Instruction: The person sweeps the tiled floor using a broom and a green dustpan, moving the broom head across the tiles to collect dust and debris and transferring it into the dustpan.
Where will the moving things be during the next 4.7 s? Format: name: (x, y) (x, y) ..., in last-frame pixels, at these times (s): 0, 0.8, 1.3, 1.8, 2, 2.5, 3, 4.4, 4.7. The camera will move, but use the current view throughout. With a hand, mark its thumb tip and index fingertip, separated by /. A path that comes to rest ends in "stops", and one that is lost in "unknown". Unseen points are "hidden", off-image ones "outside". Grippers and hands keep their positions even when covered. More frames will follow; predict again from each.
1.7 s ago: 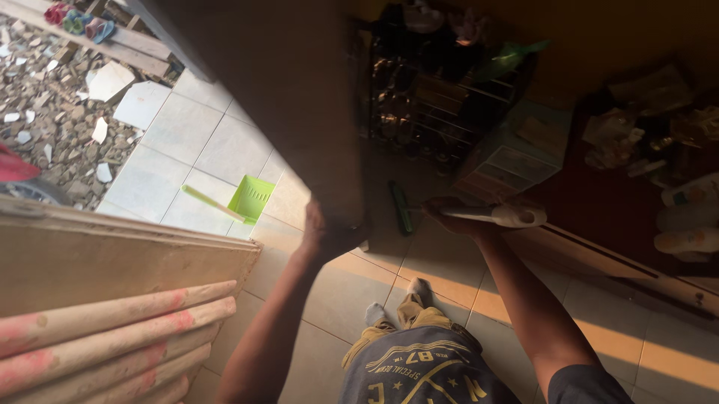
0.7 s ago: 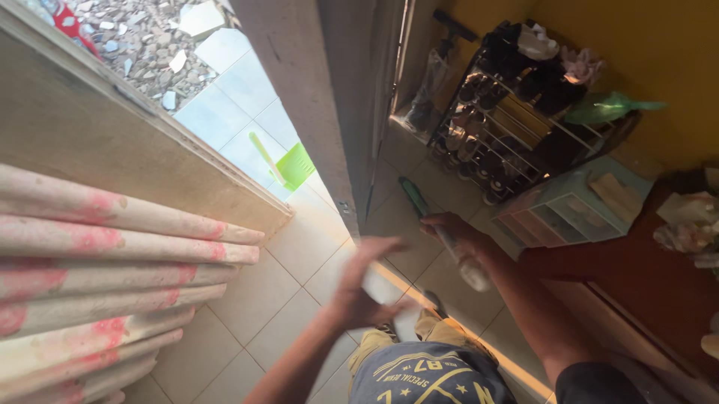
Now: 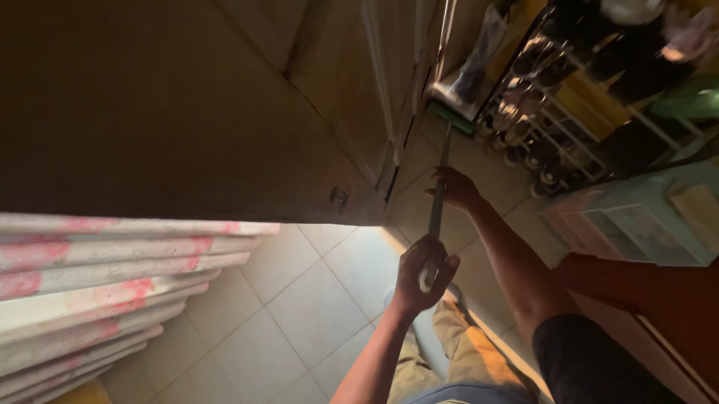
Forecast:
green broom with gray handle: (439, 196) (450, 165) (428, 240) (427, 258) (453, 261) (443, 302) (443, 338) outside (434, 369)
left hand: (453, 259)/(438, 265) (474, 238)/(455, 239) (452, 291)/(430, 300) (456, 338)/(433, 345) (459, 347)/(441, 346) outside outside outside outside
right hand: (427, 195)/(432, 186) (439, 151)/(446, 153) (419, 238)/(424, 242) (416, 252)/(422, 253) (446, 254)/(448, 253) (433, 285)/(436, 288) (431, 305)/(429, 309) (406, 361)/(416, 365) (425, 331)/(429, 325)

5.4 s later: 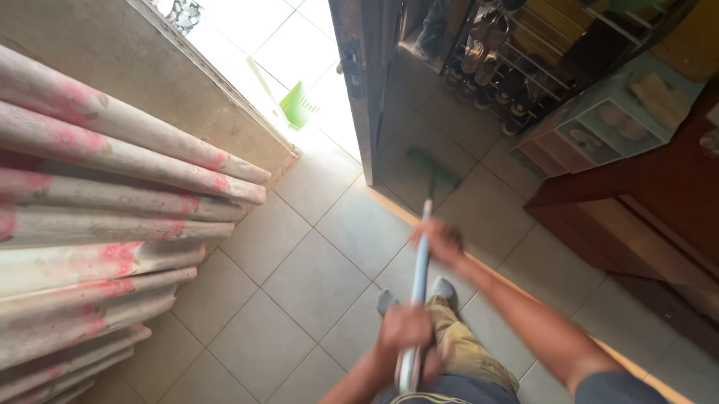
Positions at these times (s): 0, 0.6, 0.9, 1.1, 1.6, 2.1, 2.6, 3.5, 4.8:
green broom with gray handle: (422, 256) (418, 257) (449, 177) (442, 170) (454, 129) (439, 170) (459, 115) (484, 177) (529, 233)
left hand: (441, 339)/(420, 340) (460, 352)/(423, 352) (476, 240)/(456, 245) (467, 215)/(450, 223) (489, 176)/(468, 180) (473, 228)/(453, 231) (495, 166)/(483, 173) (507, 229)/(489, 226) (540, 309)/(522, 305)
right hand: (412, 237)/(419, 239) (403, 265)/(411, 270) (428, 185)/(435, 184) (422, 186)/(424, 180) (434, 141)/(437, 143) (420, 188)/(427, 189) (436, 137)/(438, 135) (452, 195)/(458, 197) (493, 229)/(497, 234)

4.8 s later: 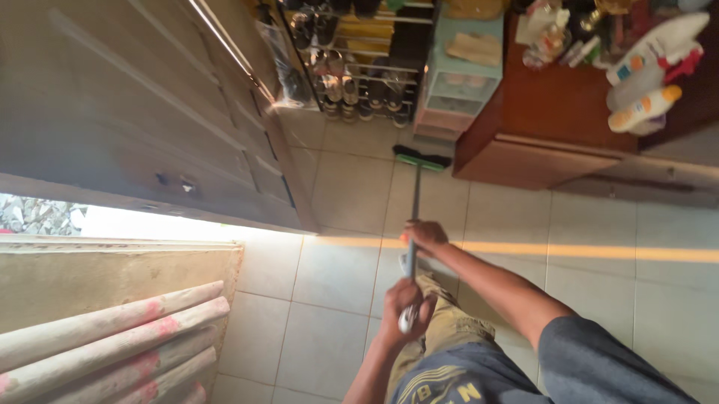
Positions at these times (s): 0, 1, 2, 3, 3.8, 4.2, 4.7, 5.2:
green broom with gray handle: (412, 236) (451, 313) (547, 290) (497, 302) (388, 240) (353, 250) (346, 256) (300, 166)
left hand: (433, 305)/(416, 311) (498, 397)/(477, 401) (572, 353)/(549, 352) (502, 368)/(479, 377) (391, 302)/(378, 315) (360, 278)/(346, 297) (351, 287)/(350, 302) (299, 187)/(303, 192)
right hand: (399, 240)/(405, 242) (431, 321)/(438, 313) (515, 282)/(525, 287) (471, 294)/(481, 297) (378, 229)/(387, 237) (357, 252)/(361, 247) (348, 266)/(356, 259) (312, 186)/(313, 177)

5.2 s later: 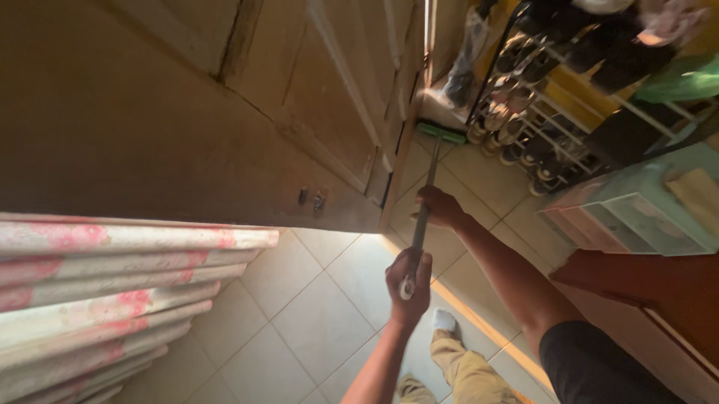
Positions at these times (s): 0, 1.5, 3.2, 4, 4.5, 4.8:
green broom with gray handle: (425, 211) (439, 260) (428, 383) (420, 397) (483, 378) outside
left hand: (425, 262)/(424, 267) (443, 343)/(439, 353) outside outside outside outside
right hand: (415, 220)/(420, 211) (426, 258)/(432, 257) (413, 348)/(422, 352) (404, 357)/(416, 364) (468, 349)/(472, 350) (407, 376)/(421, 384)

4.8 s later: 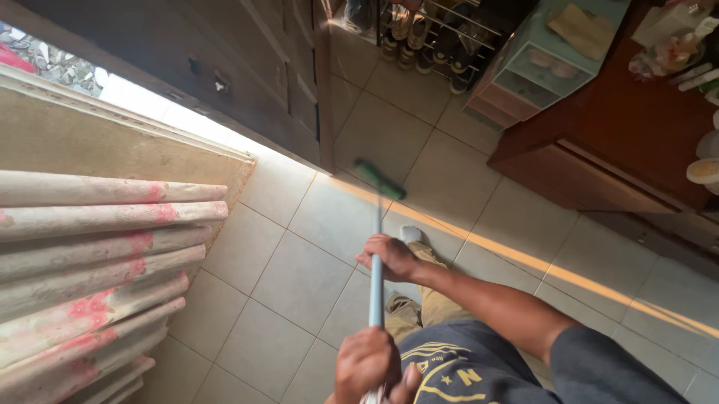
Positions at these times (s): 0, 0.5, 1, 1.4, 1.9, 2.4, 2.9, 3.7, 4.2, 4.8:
green broom with gray handle: (376, 275) (381, 278) (441, 301) (343, 314) (460, 324) (343, 311) (509, 298) (429, 201) (376, 165) (376, 178)
left hand: (419, 355)/(391, 368) (399, 362)/(373, 373) (422, 363)/(410, 357) (358, 396)/outside (435, 380)/(418, 384) (374, 396)/outside (497, 344)/(484, 342) (417, 257)/(399, 266) (378, 184)/(370, 200) (404, 219)/(381, 228)
right hand: (364, 258)/(379, 260) (374, 256)/(386, 260) (432, 284)/(449, 292) (335, 286)/(350, 291) (451, 313)/(459, 315) (332, 286)/(346, 289) (487, 282)/(496, 288) (422, 210)/(422, 207) (374, 180)/(382, 174) (374, 192)/(385, 186)

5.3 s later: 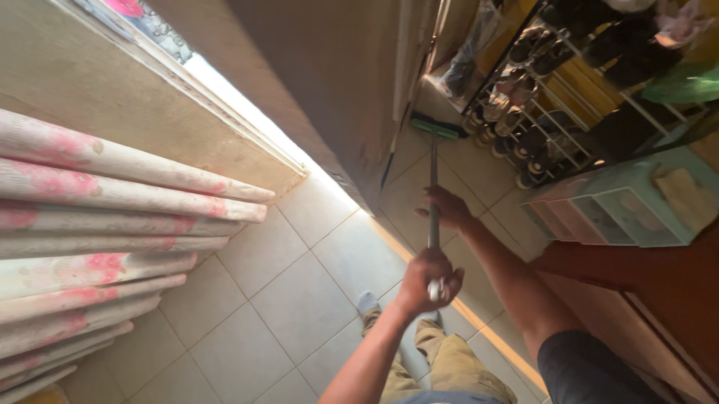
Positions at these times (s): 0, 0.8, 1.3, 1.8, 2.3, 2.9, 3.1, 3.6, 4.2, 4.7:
green broom with gray handle: (434, 208) (391, 240) (377, 279) (323, 333) (407, 320) (336, 400) outside (333, 365) outside (283, 337)
left hand: (458, 276)/(442, 284) (397, 305)/(374, 314) (335, 380)/(328, 354) outside (366, 399)/(361, 403) outside outside outside outside outside
right hand: (416, 213)/(427, 205) (385, 232)/(392, 232) (375, 262)/(386, 271) (318, 320)/(335, 324) (394, 307)/(405, 310) (329, 355)/(346, 360) (403, 387)/(404, 386) (337, 335)/(346, 345) (422, 382)/(429, 391) (289, 301)/(298, 311)

